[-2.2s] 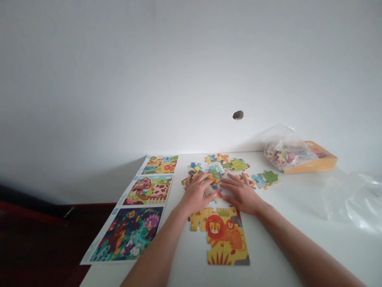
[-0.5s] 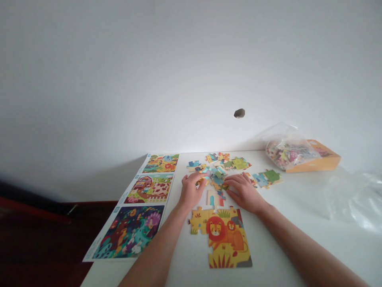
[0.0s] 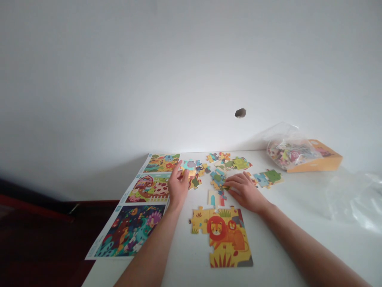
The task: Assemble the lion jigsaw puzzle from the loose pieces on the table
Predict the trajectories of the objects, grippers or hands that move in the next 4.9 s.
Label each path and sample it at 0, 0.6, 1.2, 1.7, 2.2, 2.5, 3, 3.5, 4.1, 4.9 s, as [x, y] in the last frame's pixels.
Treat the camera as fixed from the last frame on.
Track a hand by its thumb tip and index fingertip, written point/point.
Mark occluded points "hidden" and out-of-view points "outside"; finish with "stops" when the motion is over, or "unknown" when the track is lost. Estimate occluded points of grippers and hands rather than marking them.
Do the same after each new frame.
assembled lion puzzle section: [227, 236] [227, 236] [227, 236] [227, 236] [227, 236] [226, 242] [223, 247] stops
white, teal and red puzzle piece: [217, 199] [217, 199] [217, 199] [217, 201] [216, 202] [214, 206] [209, 194] stops
tree trunk puzzle piece: [194, 183] [193, 182] [190, 178] [222, 192] [231, 196] [233, 199] [228, 202] stops
blue animal puzzle piece: [189, 167] [204, 171] stops
left hand: [188, 170]/[183, 161] [200, 183]/[191, 173] [196, 176]/[191, 171] [225, 202]/[219, 176] [222, 220]/[222, 199] [221, 224]/[223, 204] [211, 196]/[215, 191] [223, 227]/[225, 194] [222, 227]/[225, 210] [216, 204]/[218, 184]
right hand: [229, 190]/[224, 187] [234, 189]/[223, 186] [231, 189]/[224, 184] [230, 196]/[223, 182] [238, 196]/[232, 188] [236, 193]/[237, 191] [229, 197]/[232, 197] [230, 200]/[230, 197] [230, 201]/[230, 199] [231, 198]/[227, 192]

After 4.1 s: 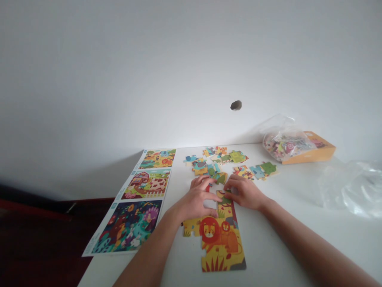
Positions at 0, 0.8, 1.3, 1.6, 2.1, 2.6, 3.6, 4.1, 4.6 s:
white, teal and red puzzle piece: [205, 188] [204, 187] [197, 180] [194, 179] [188, 178] stops
blue animal puzzle piece: [199, 164] [199, 164] [195, 162] [194, 159] [192, 156] stops
orange and brown puzzle piece: [242, 171] [242, 171] [242, 171] [242, 171] [239, 173] [238, 173] [237, 183] stops
green striped puzzle piece: [220, 177] [220, 177] [220, 177] [218, 176] [209, 172] stops
left hand: [218, 219]/[221, 203] [213, 197]/[214, 178] [200, 182]/[203, 174] [206, 185]/[214, 179] [206, 186]/[209, 176] [222, 219]/[229, 202] [223, 218]/[224, 194] stops
right hand: [226, 194]/[226, 192] [228, 190]/[223, 185] [234, 181]/[230, 180] [241, 174]/[243, 170] [239, 175]/[239, 168] [249, 166]/[245, 162] [239, 179]/[233, 170] [232, 185]/[231, 173] [234, 187]/[233, 173]

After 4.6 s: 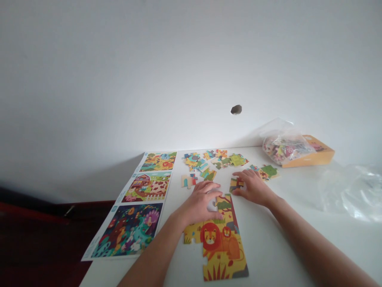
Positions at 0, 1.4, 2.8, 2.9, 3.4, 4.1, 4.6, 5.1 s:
assembled lion puzzle section: [221, 244] [221, 244] [221, 244] [221, 244] [222, 241] [225, 233] stops
tree trunk puzzle piece: [224, 202] [224, 202] [224, 202] [224, 202] [225, 199] [230, 195] stops
orange and brown puzzle piece: [237, 185] [227, 181] [222, 185] [221, 188] [213, 183] [214, 194] [214, 198] [208, 187]
left hand: [224, 221]/[224, 197] [226, 218]/[229, 202] [219, 196]/[221, 194] [217, 191]/[220, 189] [207, 183]/[211, 179] [209, 190]/[214, 184] [218, 209]/[221, 196] [207, 192]/[214, 187]
right hand: [234, 190]/[233, 176] [233, 180]/[230, 173] [228, 184]/[232, 188] [227, 185]/[231, 189] [225, 201]/[223, 184] [229, 195]/[226, 183] [228, 195]/[226, 184] [228, 195]/[225, 190]

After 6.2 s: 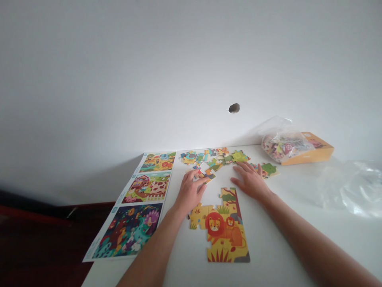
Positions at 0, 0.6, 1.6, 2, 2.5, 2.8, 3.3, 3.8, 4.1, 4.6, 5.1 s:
yellow puzzle piece with green bush: [239, 156] [239, 156] [235, 163] [234, 162] [235, 165] [234, 167] [237, 164] [218, 183] [217, 181] [211, 185] [201, 186]
left hand: [204, 185]/[209, 179] [199, 182]/[206, 177] [198, 182]/[206, 178] [198, 182]/[207, 178] [198, 182]/[206, 178] [198, 183]/[207, 178] [199, 183]/[206, 178] [217, 194]/[215, 173] [210, 188]/[214, 174] [202, 181]/[207, 174] [194, 181]/[205, 175]
right hand: [233, 178]/[233, 168] [236, 173]/[237, 164] [236, 172]/[240, 171] [234, 174]/[235, 167] [236, 172]/[236, 162] [236, 172]/[237, 169] [246, 162]/[244, 166] [228, 178]/[229, 185] [228, 181]/[230, 189] [222, 200]/[221, 194] [237, 173]/[239, 166]

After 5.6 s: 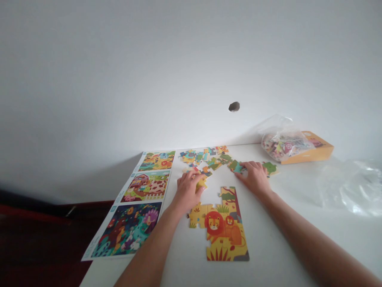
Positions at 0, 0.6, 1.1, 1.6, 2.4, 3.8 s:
yellow puzzle piece with green bush: [201, 183] [200, 178] [198, 181] [195, 185] [193, 185] hidden
green and teal puzzle piece: [236, 167] [226, 172] [226, 173] [226, 173] [225, 173] [232, 165]
blue and green puzzle piece: hidden hidden [241, 168] [240, 166] hidden [253, 158]
left hand: [202, 187]/[205, 176] [198, 184]/[204, 177] [201, 184]/[204, 176] [193, 181]/[196, 174] [191, 183]/[196, 176] [196, 180]/[199, 175]
right hand: [237, 172]/[241, 166] [230, 178]/[232, 168] [242, 172]/[242, 162] [242, 171]/[242, 162] [233, 178]/[229, 171] [233, 172]/[234, 164]

